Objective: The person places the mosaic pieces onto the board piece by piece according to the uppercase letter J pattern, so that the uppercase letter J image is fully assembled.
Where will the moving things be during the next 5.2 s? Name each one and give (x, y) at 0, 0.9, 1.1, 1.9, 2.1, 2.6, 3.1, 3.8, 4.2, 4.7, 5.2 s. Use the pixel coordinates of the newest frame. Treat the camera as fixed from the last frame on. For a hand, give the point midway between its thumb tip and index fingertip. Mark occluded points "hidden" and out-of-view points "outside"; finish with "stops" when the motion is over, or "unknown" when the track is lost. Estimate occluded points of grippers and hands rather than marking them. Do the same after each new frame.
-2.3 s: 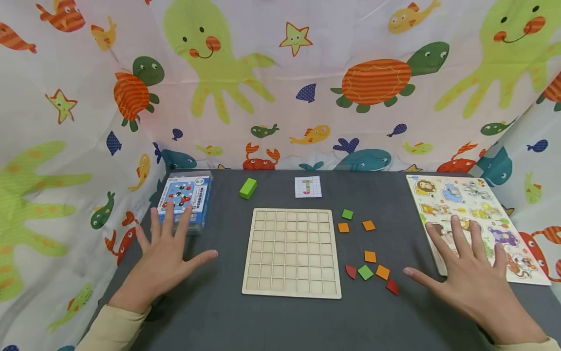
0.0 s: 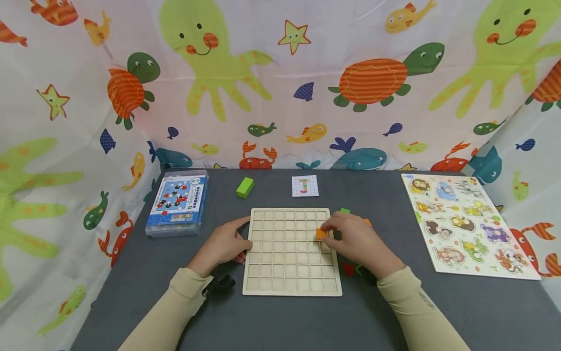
orange square tile: (322, 234) (278, 225) stops
orange square tile: (367, 254) (367, 254) (367, 254) (367, 254) (367, 254) (367, 254) (367, 253) (368, 254) (358, 247) (311, 227) (300, 225)
right hand: (323, 236) (281, 225) (281, 224) (281, 224) (283, 223) (337, 220) (369, 249) (368, 257) (359, 248) (315, 227) (304, 226)

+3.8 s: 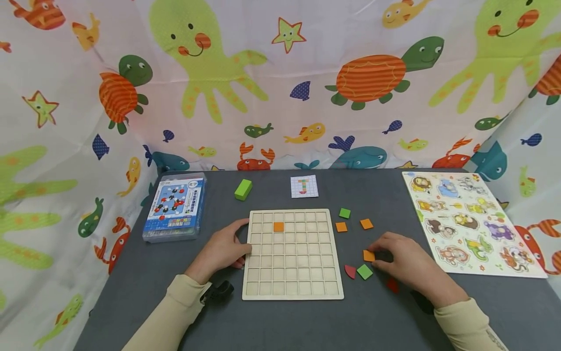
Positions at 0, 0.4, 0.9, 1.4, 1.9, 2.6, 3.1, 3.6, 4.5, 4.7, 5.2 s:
orange square tile: (369, 255) (358, 248) (310, 228) (299, 227) stops
right hand: (369, 258) (360, 249) (314, 229) (304, 227) (303, 226) (304, 226) (304, 227) (316, 219) (347, 213) stops

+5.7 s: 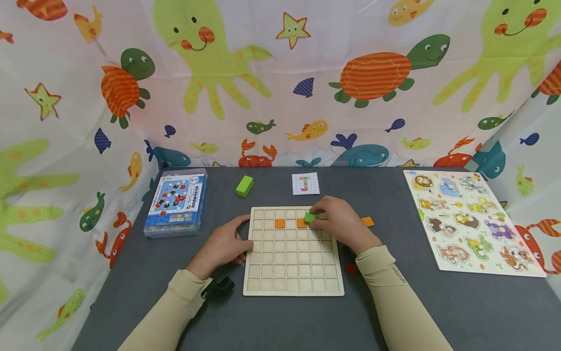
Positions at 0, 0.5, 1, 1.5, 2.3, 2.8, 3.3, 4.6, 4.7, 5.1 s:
green square tile: (309, 217) (290, 222) stops
orange square tile: (368, 221) (368, 221) (368, 221) (368, 221) (368, 221) (367, 221) (367, 221) (363, 221) (360, 221) (323, 222)
right hand: (312, 219) (293, 223) (294, 223) (293, 224) (295, 223) (343, 221) (371, 223) (365, 223) (362, 223) (327, 223)

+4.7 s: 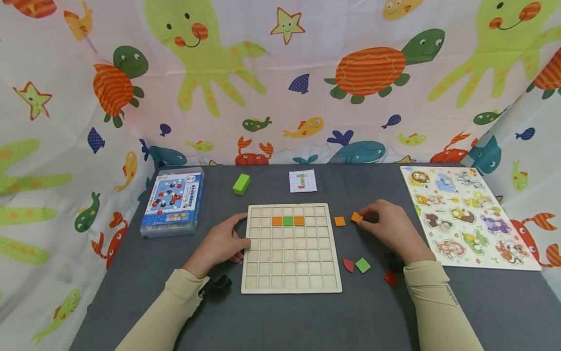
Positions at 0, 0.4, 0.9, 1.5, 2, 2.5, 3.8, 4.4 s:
orange square tile: (357, 217) (320, 219) (290, 230) stops
right hand: (359, 219) (325, 220) (294, 230) (292, 232) (291, 232) (292, 232) (360, 266) (362, 261)

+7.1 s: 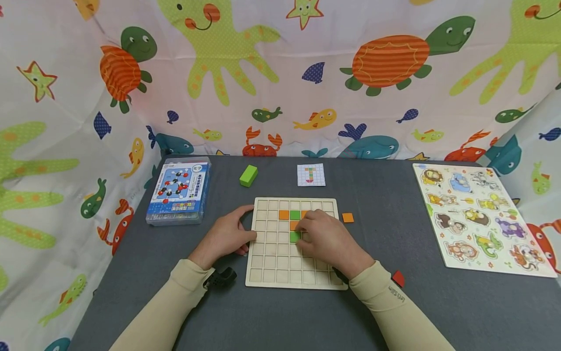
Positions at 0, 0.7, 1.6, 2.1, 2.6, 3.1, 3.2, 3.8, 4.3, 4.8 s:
orange square tile: (348, 217) (347, 217) (347, 217) (347, 216) (316, 228) (298, 245) (296, 246) stops
right hand: (301, 237) (345, 216) (351, 217) (350, 216) (321, 229) (302, 247) stops

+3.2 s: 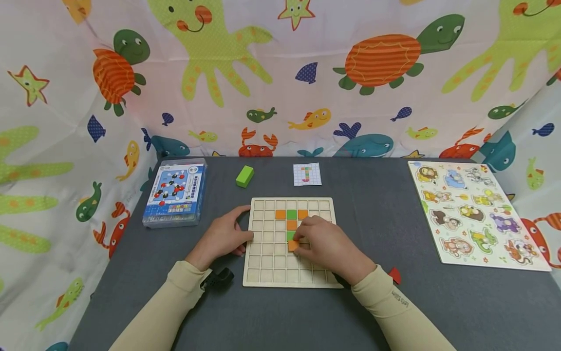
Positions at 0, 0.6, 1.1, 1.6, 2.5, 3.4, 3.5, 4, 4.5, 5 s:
red quarter-circle tile: (395, 275) (395, 275) (395, 275) (395, 275) hidden (395, 277) (395, 276) (391, 271) (391, 269) (345, 253)
right hand: (298, 247) (297, 248) (297, 248) (296, 249) (332, 244) (395, 276) (392, 276) (387, 271) (388, 272) (347, 255)

